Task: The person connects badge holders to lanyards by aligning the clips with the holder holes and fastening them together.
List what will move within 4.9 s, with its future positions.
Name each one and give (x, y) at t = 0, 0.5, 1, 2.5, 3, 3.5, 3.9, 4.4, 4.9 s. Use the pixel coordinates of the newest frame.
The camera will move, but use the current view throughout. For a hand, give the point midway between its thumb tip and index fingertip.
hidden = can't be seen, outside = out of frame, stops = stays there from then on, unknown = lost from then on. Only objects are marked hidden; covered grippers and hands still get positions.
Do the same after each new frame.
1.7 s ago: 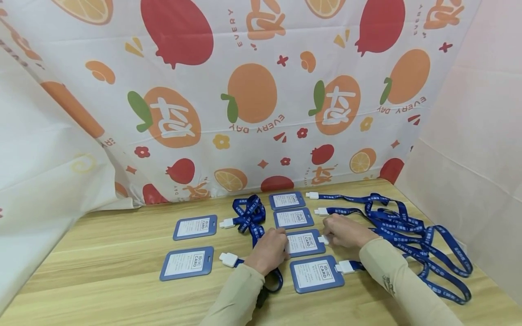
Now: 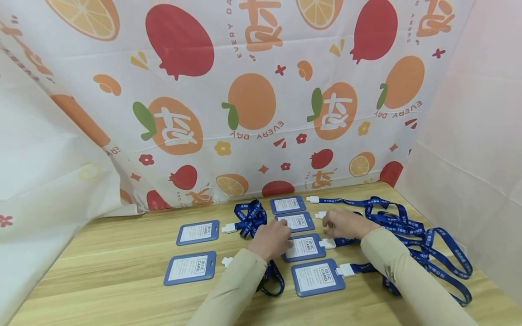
left hand: (277, 243) (277, 225) (271, 226) (271, 233) stops
right hand: (312, 234) (313, 218) (314, 214) (309, 219) (307, 220) stops

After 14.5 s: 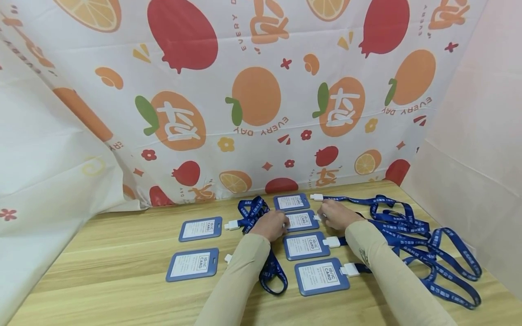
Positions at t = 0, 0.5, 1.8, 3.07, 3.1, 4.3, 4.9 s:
left hand: (274, 231) (275, 230) (274, 230) (271, 206) (271, 206) (268, 210) (264, 210)
right hand: (309, 219) (307, 219) (308, 220) (303, 207) (303, 207) (307, 193) (305, 204)

